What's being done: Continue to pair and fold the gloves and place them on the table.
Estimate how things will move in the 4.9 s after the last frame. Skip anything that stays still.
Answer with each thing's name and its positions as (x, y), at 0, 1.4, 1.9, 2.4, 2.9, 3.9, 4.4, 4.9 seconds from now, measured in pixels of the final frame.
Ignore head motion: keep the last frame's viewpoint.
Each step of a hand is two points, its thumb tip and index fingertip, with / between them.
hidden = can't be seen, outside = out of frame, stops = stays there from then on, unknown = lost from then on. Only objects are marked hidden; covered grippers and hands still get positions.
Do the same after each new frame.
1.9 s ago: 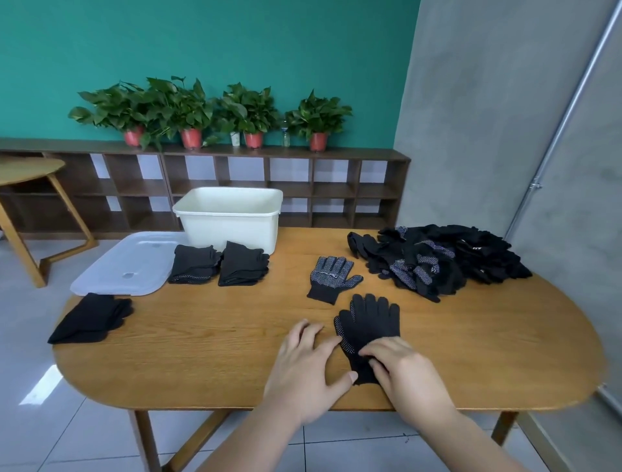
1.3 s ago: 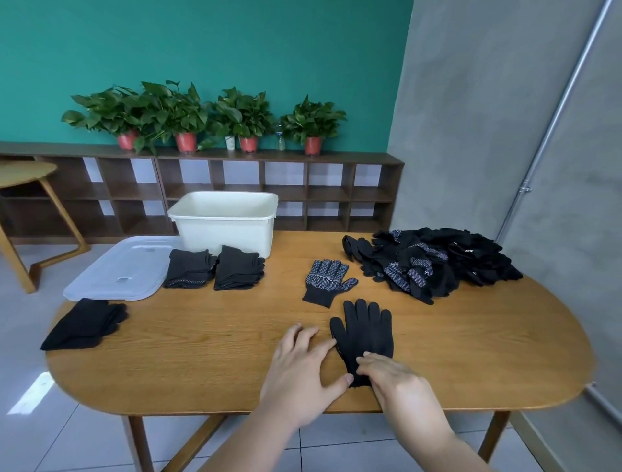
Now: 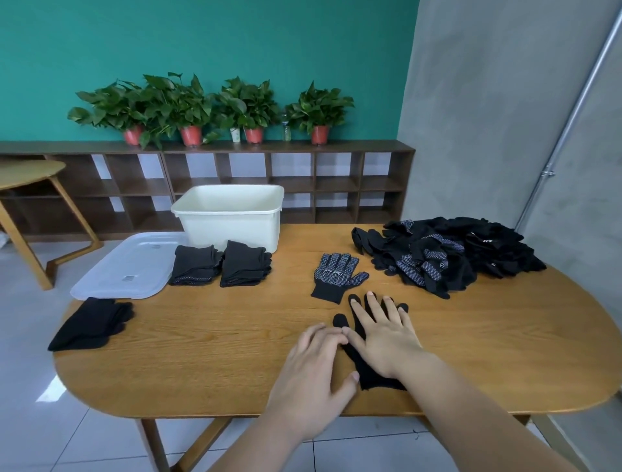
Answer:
pair of black gloves: (367, 362) (366, 343) (368, 344) (369, 344) (378, 335) (365, 333) (320, 350) (244, 348)
left hand: (356, 370)/(350, 339) (356, 385)/(353, 374) (347, 385)/(355, 349) (344, 361)/(346, 351) (354, 371)/(356, 336) (366, 384)/(370, 347) (312, 358)/(309, 353) (220, 351)/(222, 333)
right hand: (346, 324)/(356, 296) (379, 394)/(379, 384) (383, 380)/(383, 376) (382, 369)/(380, 359) (395, 333)/(401, 325) (386, 341)/(377, 328) (345, 363)/(334, 349) (257, 373)/(251, 348)

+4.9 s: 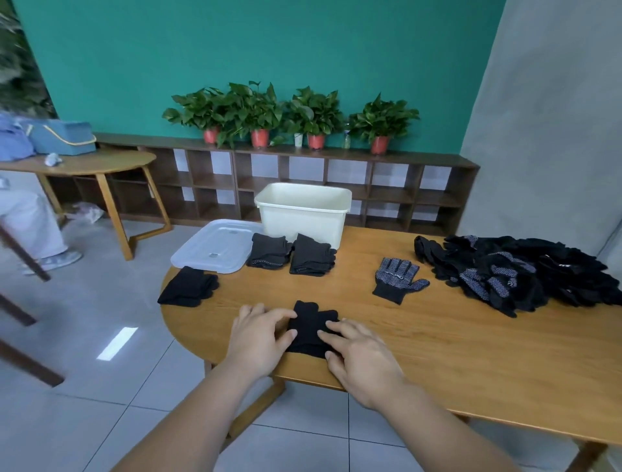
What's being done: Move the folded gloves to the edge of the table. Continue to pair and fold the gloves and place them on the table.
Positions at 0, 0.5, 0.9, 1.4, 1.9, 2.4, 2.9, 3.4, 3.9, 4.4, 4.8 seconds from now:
pair of black gloves: (310, 329) (267, 322) (240, 318) (204, 273) (198, 283) (172, 281) (185, 283) stops
black dotted work glove: (397, 279) (397, 279) (397, 279) (397, 279) (397, 279) (397, 279) (397, 279) (396, 277) (365, 276) stops
left hand: (294, 326)/(296, 311) (250, 320)/(247, 302) (214, 313)/(222, 300) (185, 269)/(194, 255) (173, 276)/(176, 265) (229, 288)/(220, 264) (350, 327)/(349, 305) (407, 320)/(399, 292) (378, 306)/(373, 294) stops
right hand: (329, 349)/(320, 329) (284, 332)/(274, 316) (283, 320)/(279, 301) (278, 323)/(277, 311) (274, 325)/(275, 314) (291, 319)/(284, 306) (386, 316)/(378, 305) (436, 331)/(430, 319) (441, 302)/(438, 288) (406, 270)/(411, 259) (442, 233)/(431, 222)

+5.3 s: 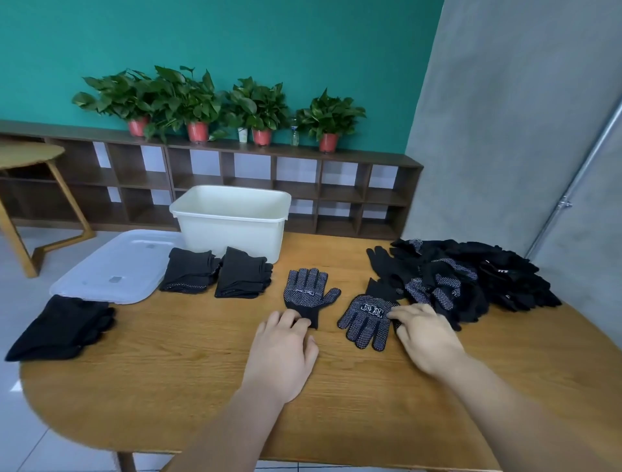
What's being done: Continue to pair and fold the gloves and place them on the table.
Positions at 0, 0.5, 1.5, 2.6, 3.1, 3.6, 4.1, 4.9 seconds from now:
black dotted work glove: (306, 296) (297, 305) (290, 333) (289, 338) (287, 341) (290, 346) (327, 366) (389, 271)
black dotted work glove: (370, 312) (375, 324) (372, 340) (369, 351) (369, 355) stops
left hand: (311, 334)/(309, 323) (312, 332)/(309, 322) (329, 380)/(326, 340) (308, 377)/(309, 371) (302, 377)/(302, 376) (314, 372)/(321, 374) (322, 367)/(311, 334) (340, 386)/(341, 356)
right hand: (403, 326)/(389, 312) (388, 346)/(381, 341) (341, 358)/(342, 328) (353, 378)/(352, 376) (358, 379)/(355, 376) (329, 389)/(339, 387) (361, 372)/(359, 366) (400, 281)/(395, 269)

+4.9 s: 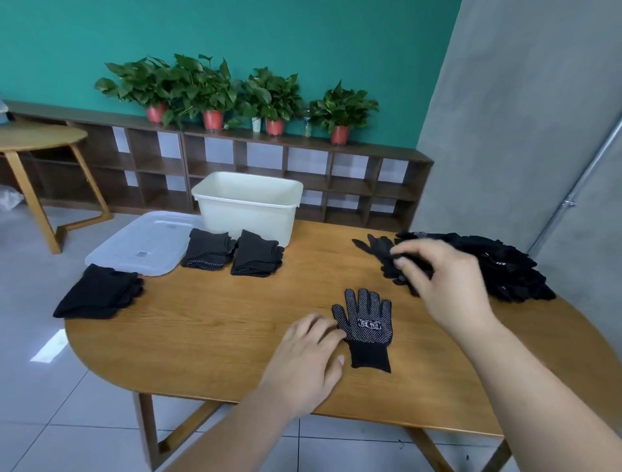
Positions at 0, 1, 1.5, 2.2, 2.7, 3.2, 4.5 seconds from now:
black dotted work glove: (391, 255) (365, 322) (360, 325) (357, 333) (352, 338) (357, 336) (356, 333)
black dotted work glove: (367, 329) hidden hidden hidden hidden hidden (357, 361)
left hand: (342, 353)/(344, 329) (345, 359)/(350, 349) (351, 364)/(358, 346) (347, 359)/(343, 344) (347, 356)/(342, 322) (354, 378)/(351, 360) (340, 359)/(343, 348)
right hand: (400, 262)/(396, 251) (362, 365)/(354, 353) (368, 326)/(369, 307) (337, 305)/(351, 283) (368, 325)/(367, 304) (367, 353)/(367, 330) (370, 368)/(372, 361)

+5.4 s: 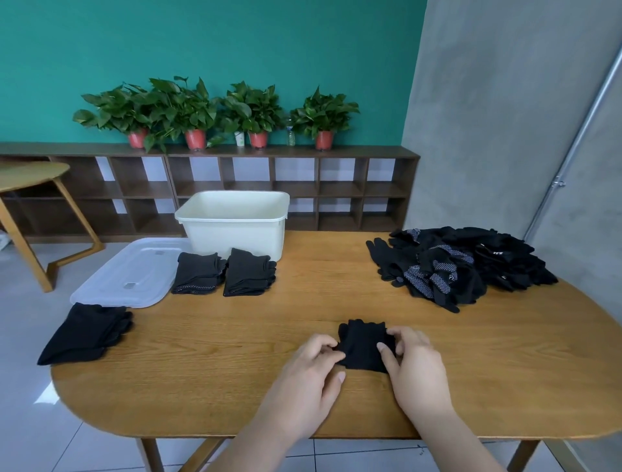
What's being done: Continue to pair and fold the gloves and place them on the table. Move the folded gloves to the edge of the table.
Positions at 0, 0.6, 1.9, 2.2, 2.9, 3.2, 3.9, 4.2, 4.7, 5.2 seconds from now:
black dotted work glove: (363, 342) (358, 340) (272, 359) (220, 361) (178, 357) (167, 352) (113, 320) (120, 317) (105, 315) (90, 328)
black dotted work glove: (365, 351) (360, 349) (273, 365) (221, 368) (177, 364) (167, 359) (113, 326) (124, 322) (112, 318) (90, 332)
left hand: (342, 368)/(343, 348) (351, 383)/(358, 354) (247, 360)/(249, 363) (184, 367)/(191, 358) (122, 363)/(138, 350) (114, 345)/(132, 337) (50, 330)/(62, 310) (94, 329)/(83, 313) (118, 334)/(101, 304) (264, 360)/(253, 321)
right hand: (382, 347)/(388, 334) (373, 343)/(374, 316) (279, 383)/(275, 359) (218, 390)/(216, 364) (202, 369)/(203, 344) (204, 368)/(208, 342) (201, 374)/(205, 350) (199, 374)/(205, 349) (206, 367)/(207, 345) (295, 348)/(292, 333)

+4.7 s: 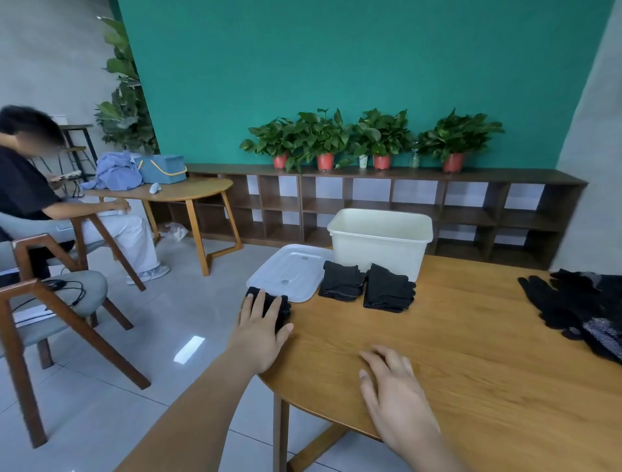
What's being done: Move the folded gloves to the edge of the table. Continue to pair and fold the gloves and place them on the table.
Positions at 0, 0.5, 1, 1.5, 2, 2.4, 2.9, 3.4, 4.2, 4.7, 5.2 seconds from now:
black dotted work glove: (270, 302) (260, 310) stops
black dotted work glove: (273, 306) (258, 313) stops
black dotted work glove: (542, 296) (542, 296) (542, 296) (542, 296) (542, 296) (545, 298) (530, 305) (499, 266) (503, 325) stops
black dotted work glove: hidden hidden hidden hidden hidden hidden hidden (577, 314) (574, 315) (576, 314) (612, 313)
left hand: (290, 319)/(278, 293) (417, 378)/(403, 337) (516, 393)/(504, 358) (525, 387)/(504, 353) (524, 385)/(508, 355) (522, 384)/(507, 355) (521, 387)/(506, 357) (517, 388)/(502, 356) stops
right hand: (364, 368)/(360, 348) (453, 376)/(446, 359) (553, 397)/(551, 372) (545, 349)/(550, 329) (544, 329)/(552, 318) (550, 330)/(556, 324) (549, 333)/(534, 323) (562, 255)/(556, 247) (571, 327)/(578, 316) (576, 323)/(579, 322) (615, 270)/(620, 252)

